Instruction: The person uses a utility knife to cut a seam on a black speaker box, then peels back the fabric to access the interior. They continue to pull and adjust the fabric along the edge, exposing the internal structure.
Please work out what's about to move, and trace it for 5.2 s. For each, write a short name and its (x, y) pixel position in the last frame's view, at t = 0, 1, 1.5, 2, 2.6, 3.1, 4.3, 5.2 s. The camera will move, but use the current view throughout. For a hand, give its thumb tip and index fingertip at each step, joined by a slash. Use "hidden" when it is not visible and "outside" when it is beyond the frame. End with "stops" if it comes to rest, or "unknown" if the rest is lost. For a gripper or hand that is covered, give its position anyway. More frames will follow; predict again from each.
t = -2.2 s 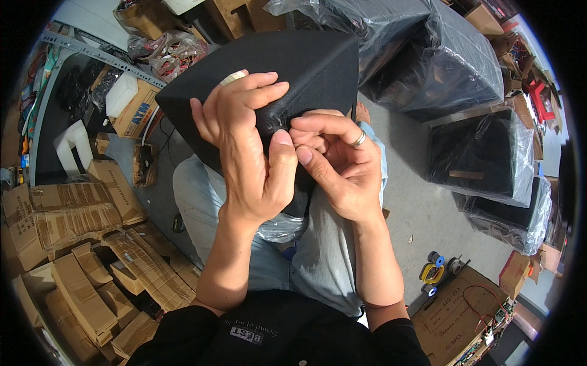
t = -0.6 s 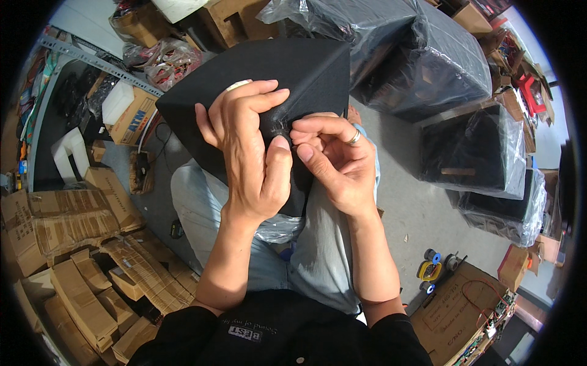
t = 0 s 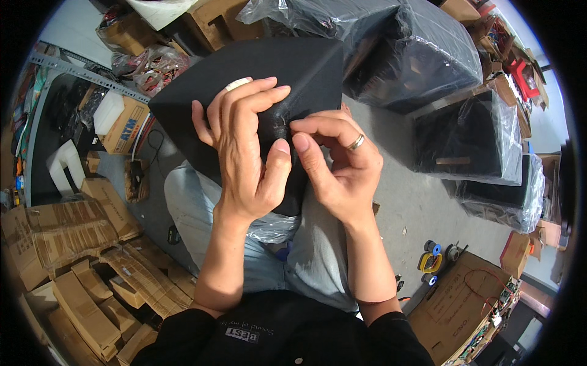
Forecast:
black fabric-covered speaker box: (263, 120) (251, 121) (255, 120) (262, 121) (270, 120) (268, 121) (259, 119) (248, 119)
left hand: (285, 142)/(283, 91) (284, 149)/(291, 92) (290, 144)/(291, 97) (269, 142)/(273, 110) (265, 151)/(266, 116) (262, 153)/(267, 117) (271, 155)/(274, 115) (275, 149)/(284, 111)
right hand: (297, 141)/(299, 127) (295, 141)/(311, 136) (326, 133)/(331, 146) (296, 129)/(301, 121) (286, 140)/(295, 126) (285, 141)/(293, 127) (288, 149)/(296, 140) (294, 142)/(298, 134)

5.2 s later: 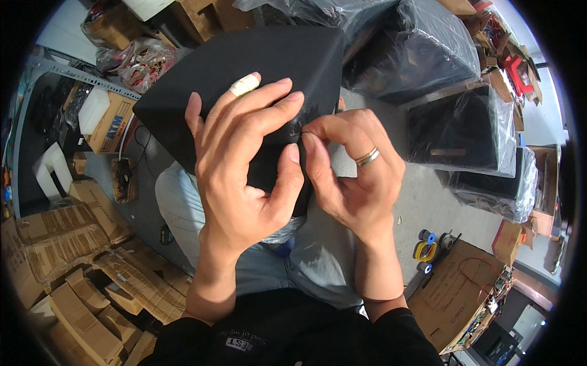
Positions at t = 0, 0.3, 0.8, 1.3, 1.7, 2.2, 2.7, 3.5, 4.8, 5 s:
black fabric-covered speaker box: (255, 113) (259, 112) (258, 113) (260, 114) (268, 116) (269, 115) (265, 116) (256, 120) stops
right hand: (305, 138)/(313, 130) (304, 143)/(311, 133) (302, 140)/(307, 131) (302, 141)/(307, 136) (300, 144)/(307, 143) (294, 140)/(308, 141) (294, 142)/(307, 136) (317, 144)/(318, 139) (314, 152)/(321, 144) (303, 153)/(320, 152)

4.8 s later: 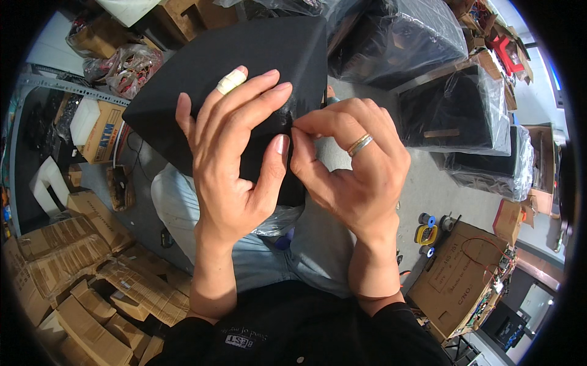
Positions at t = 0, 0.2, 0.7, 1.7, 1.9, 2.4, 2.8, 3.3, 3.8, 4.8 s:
left hand: (277, 136)/(284, 91) (271, 134)/(285, 93) (277, 135)/(283, 95) (293, 134)/(284, 99) (293, 133)/(284, 99) (298, 135)/(285, 99) (295, 133)/(285, 100) (300, 137)/(287, 98) (291, 140)/(286, 97) (280, 151)/(287, 93)
right hand: (304, 136)/(310, 127) (293, 138)/(309, 135) (329, 144)/(343, 153) (323, 108)/(328, 119) (322, 108)/(327, 118) (320, 109)/(327, 119) (319, 109)/(327, 120) (319, 110)/(327, 120) (317, 111)/(325, 121) (289, 147)/(303, 112)

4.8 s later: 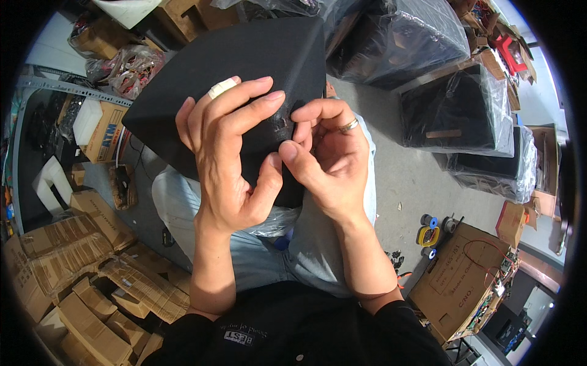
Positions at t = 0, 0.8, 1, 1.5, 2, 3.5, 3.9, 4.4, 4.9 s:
black fabric-covered speaker box: (242, 110) (243, 110) (242, 110) (240, 112) (241, 112) (240, 112) (244, 111) (260, 108) (251, 109)
left hand: (273, 154)/(277, 96) (278, 153)/(276, 96) (279, 153)/(277, 97) (289, 140)/(276, 102) (288, 141)/(276, 103) (289, 143)/(277, 102) (286, 144)/(275, 102) (278, 126)/(260, 101) (270, 144)/(268, 105)
right hand: (282, 150)/(295, 114) (282, 152)/(294, 123) (286, 144)/(295, 124) (301, 125)/(300, 124) (300, 126)/(299, 122) (301, 127)/(299, 124) (298, 127)/(299, 123) (292, 129)/(292, 127) (295, 126)/(295, 127)

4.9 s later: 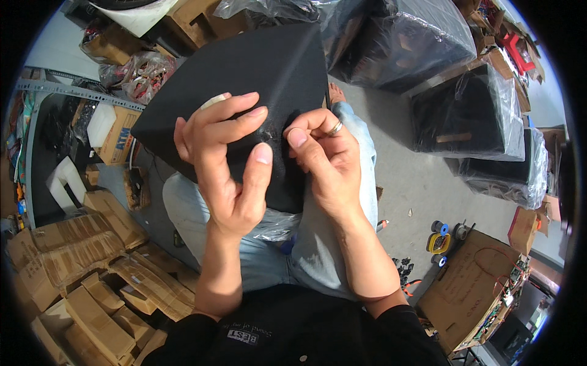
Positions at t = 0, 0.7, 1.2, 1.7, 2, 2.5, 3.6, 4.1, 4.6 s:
black fabric-covered speaker box: (246, 118) (242, 120) (241, 118) (238, 119) (232, 121) (232, 121) (241, 121) (258, 117) (257, 116)
left hand: (263, 151)/(260, 114) (267, 152)/(268, 112) (267, 146)/(266, 111) (262, 141)/(267, 113) (265, 138)/(269, 113) (264, 137)/(267, 106) (274, 136)/(275, 105) (294, 129)/(294, 101) (293, 130)/(293, 102)
right hand: (290, 133)/(290, 134) (294, 131)/(294, 132) (280, 146)/(287, 133) (279, 144)/(286, 136) (279, 143)/(286, 139) (283, 139)/(285, 126) (298, 131)/(293, 123) (311, 129)/(311, 118) (307, 129)/(306, 119)

